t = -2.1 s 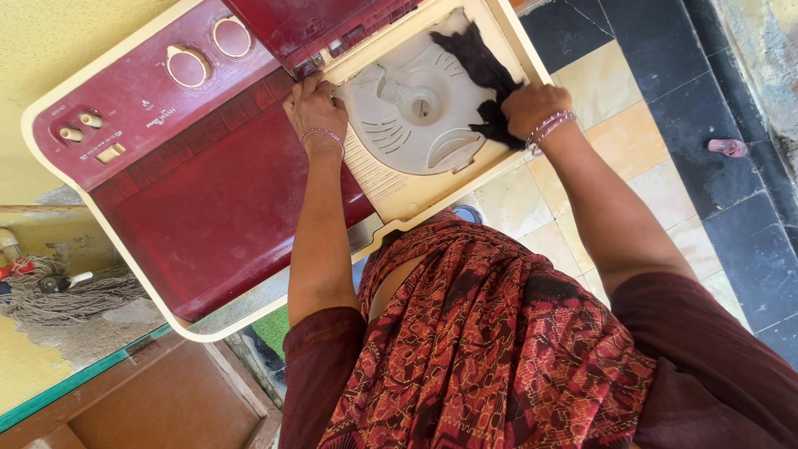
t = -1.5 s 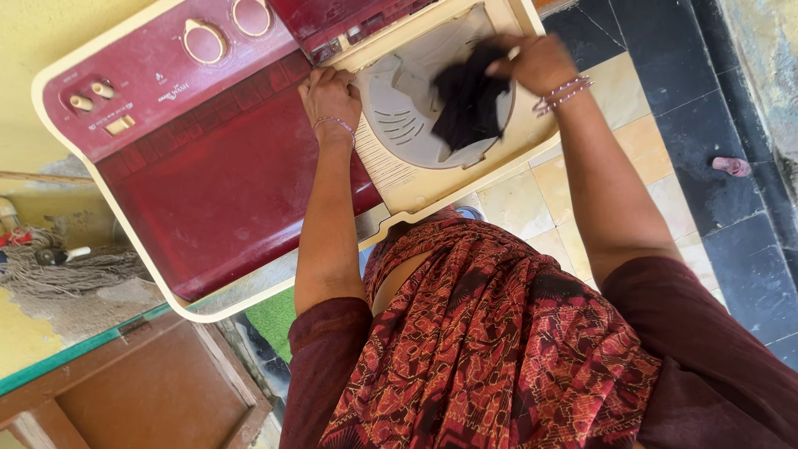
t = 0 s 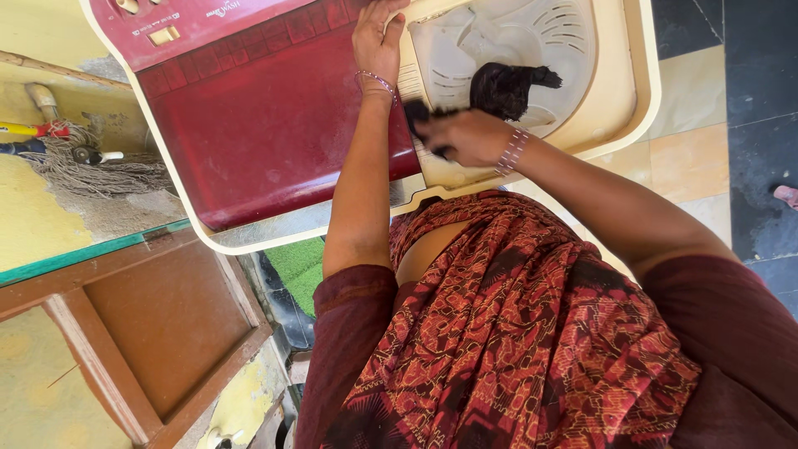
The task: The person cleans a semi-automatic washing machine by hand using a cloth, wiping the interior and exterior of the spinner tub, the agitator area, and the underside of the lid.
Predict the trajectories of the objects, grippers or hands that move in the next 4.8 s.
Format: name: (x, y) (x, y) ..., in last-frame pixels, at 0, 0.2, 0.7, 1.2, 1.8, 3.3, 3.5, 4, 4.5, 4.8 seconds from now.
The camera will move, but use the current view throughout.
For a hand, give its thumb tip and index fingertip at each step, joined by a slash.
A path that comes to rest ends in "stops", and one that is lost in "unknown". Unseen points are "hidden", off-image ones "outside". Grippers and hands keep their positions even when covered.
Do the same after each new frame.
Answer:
black cleaning cloth: (496, 94) (500, 104) (469, 79) (503, 140) (508, 142) (518, 81) (509, 61) (504, 54) (522, 19) outside
left hand: (399, 16)/(402, 4) (404, 17)/(407, 7) (440, 43)/(438, 24) (441, 48)/(438, 36) (446, 47)/(445, 37) (453, 52)/(452, 41) (454, 53)/(450, 42) (448, 48)/(449, 39) (445, 52)/(448, 42) (438, 48)/(442, 14)
right hand: (449, 158)/(428, 152) (472, 179)/(454, 187) (488, 66)/(471, 49) (542, 141)/(513, 147) (520, 153)/(512, 156) (505, 84)/(504, 82) (496, 51)/(488, 44) (523, 62)/(512, 63) (547, 1)/outside (486, 24)/outside

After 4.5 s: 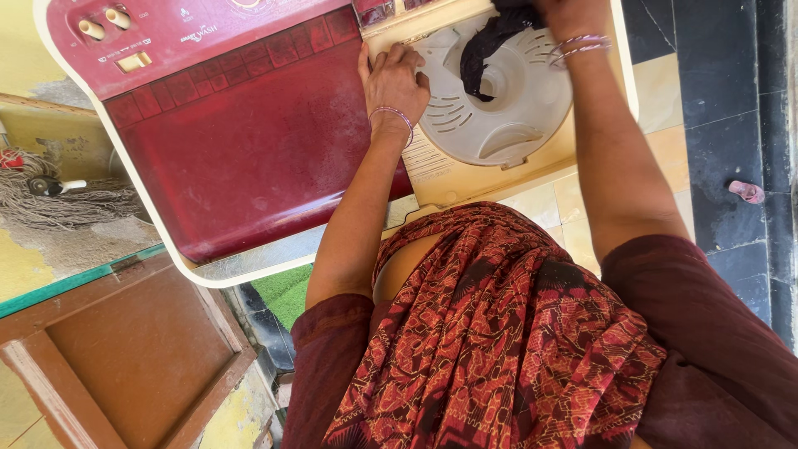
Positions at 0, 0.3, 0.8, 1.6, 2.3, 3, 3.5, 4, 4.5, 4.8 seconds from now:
black cleaning cloth: (493, 37) (449, 19) (448, 45) (538, 86) (710, 78) outside outside outside outside outside
translucent white inner spinner lid: (491, 90) (491, 90) (491, 90) (499, 84) (600, 8) outside outside outside outside outside
left hand: (419, 75)/(421, 65) (411, 71)/(414, 39) (410, 71)/(409, 37) (473, 129)/(481, 121) (536, 45)/(524, 18) outside outside outside outside outside
right hand: (516, 20)/outside (458, 45)/(465, 16) (469, 33)/(451, 26) (562, 106)/(556, 95) (751, 75)/(774, 48) outside (508, 9)/outside (497, 35)/(523, 7) (424, 3)/outside (420, 18)/outside

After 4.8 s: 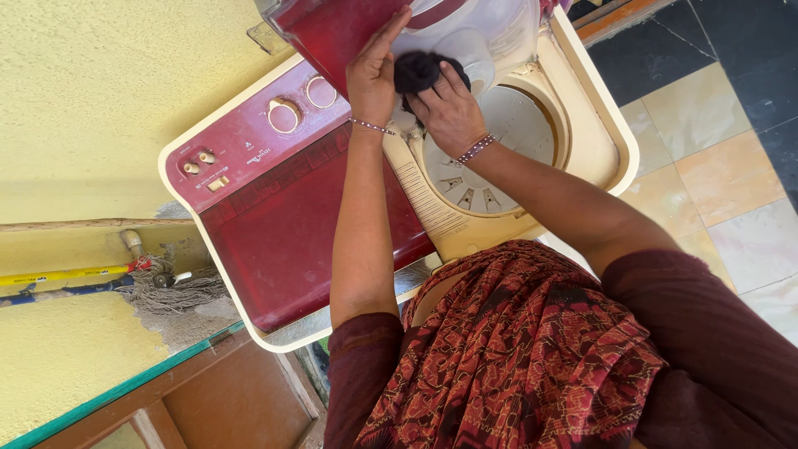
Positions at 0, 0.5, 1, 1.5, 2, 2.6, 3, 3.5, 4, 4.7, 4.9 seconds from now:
black cleaning cloth: (421, 72) (410, 86) (409, 117) (427, 107) (419, 109) (481, 100) (471, 79) (480, 73) (483, 75) (474, 83) (460, 9)
translucent white inner spinner lid: (466, 40) (465, 46) (462, 44) (460, 39) (456, 40) (451, 54) (453, 56) (453, 56) (456, 54) (456, 58) (454, 61)
left hand: (390, 53)/(405, 13) (394, 40)/(388, 3) (389, 38)/(393, 9) (400, 46)/(399, 15) (414, 53)/(407, 21) (435, 88)/(442, 60) (423, 116)/(427, 58) (421, 108)/(427, 54) (419, 106)/(426, 52) (417, 106)/(426, 53) (419, 106)/(425, 64)
right hand: (419, 110)/(407, 91) (405, 119)/(396, 104) (413, 117)/(402, 108) (449, 116)/(431, 116) (429, 134)/(422, 128) (494, 59)/(493, 44) (486, 99)/(468, 93) (487, 101)/(471, 86) (486, 113)/(477, 94) (488, 89)/(487, 61) (469, 58)/(453, 38)

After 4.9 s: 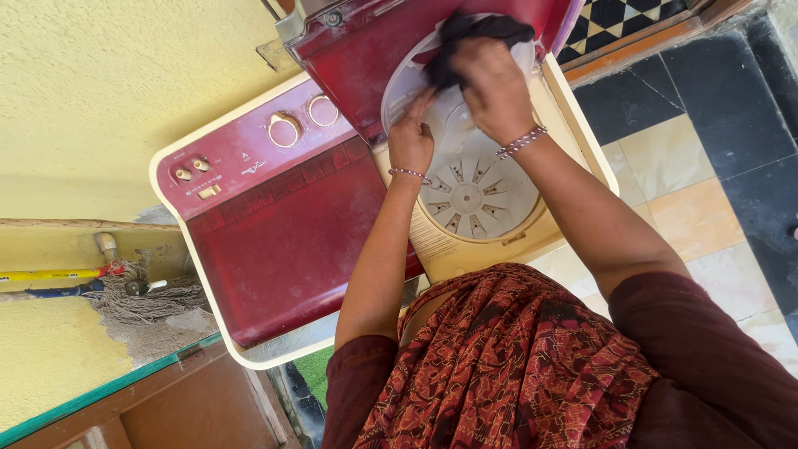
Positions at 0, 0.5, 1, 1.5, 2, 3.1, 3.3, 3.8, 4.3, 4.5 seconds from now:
black cleaning cloth: (469, 40) (480, 32) (475, 39) (495, 33) (500, 59) (501, 66) (503, 77) (489, 116) (492, 111) (500, 113)
right hand: (474, 85)/(462, 65) (445, 75)/(431, 58) (501, 71)/(489, 43) (502, 67)/(493, 40) (496, 94)/(493, 75) (503, 97)/(499, 73) (503, 105)/(500, 76) (473, 133)/(488, 108) (487, 124)/(499, 98) (496, 126)/(509, 105)

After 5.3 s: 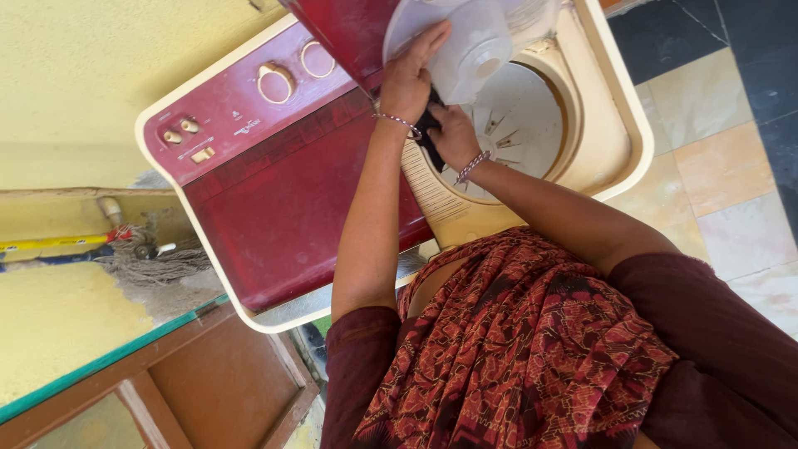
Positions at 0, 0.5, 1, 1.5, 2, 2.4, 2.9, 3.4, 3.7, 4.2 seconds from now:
black cleaning cloth: (429, 127) (446, 165) (427, 182) (423, 172) (424, 152) (432, 160) (537, 169) (460, 192) (486, 191) (532, 170)
translucent white inner spinner lid: (469, 27) (455, 54) (453, 64) (445, 66) stops
left hand: (420, 74)/(441, 23) (421, 69)/(435, 27) (429, 77)/(435, 43) (407, 110)/(406, 92) (397, 108)/(400, 88) (427, 140)/(438, 124) (441, 191)/(458, 169) (442, 176)/(459, 155) (445, 178)/(464, 161) (446, 181)/(463, 167)
right hand: (432, 134)/(427, 107) (435, 149)/(419, 135) (439, 180)/(414, 173) (445, 198)/(422, 180) (447, 144)/(447, 145) (436, 182)/(429, 157) (555, 173)/(541, 168) (473, 215)/(462, 210) (503, 204)/(493, 203) (549, 169)/(548, 165)

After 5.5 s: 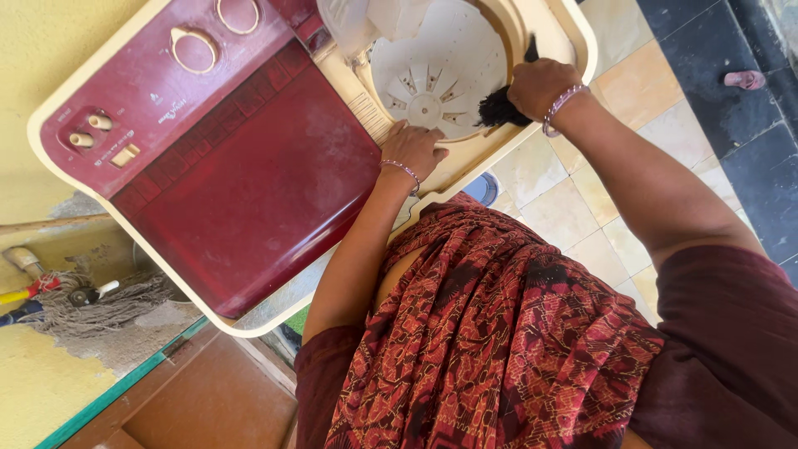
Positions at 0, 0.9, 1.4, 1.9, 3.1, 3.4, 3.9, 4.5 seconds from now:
black cleaning cloth: (504, 106) (505, 8) hidden hidden (366, 59) (366, 66) (454, 12) (489, 94)
left hand: (445, 151)/(439, 140) (442, 147)/(436, 132) (442, 146)/(436, 130) (439, 143)/(432, 127) (422, 142)/(427, 133) (420, 141)/(425, 136) (420, 140)/(426, 130) (414, 136)/(421, 125)
right hand: (519, 91)/(526, 89) outside unknown

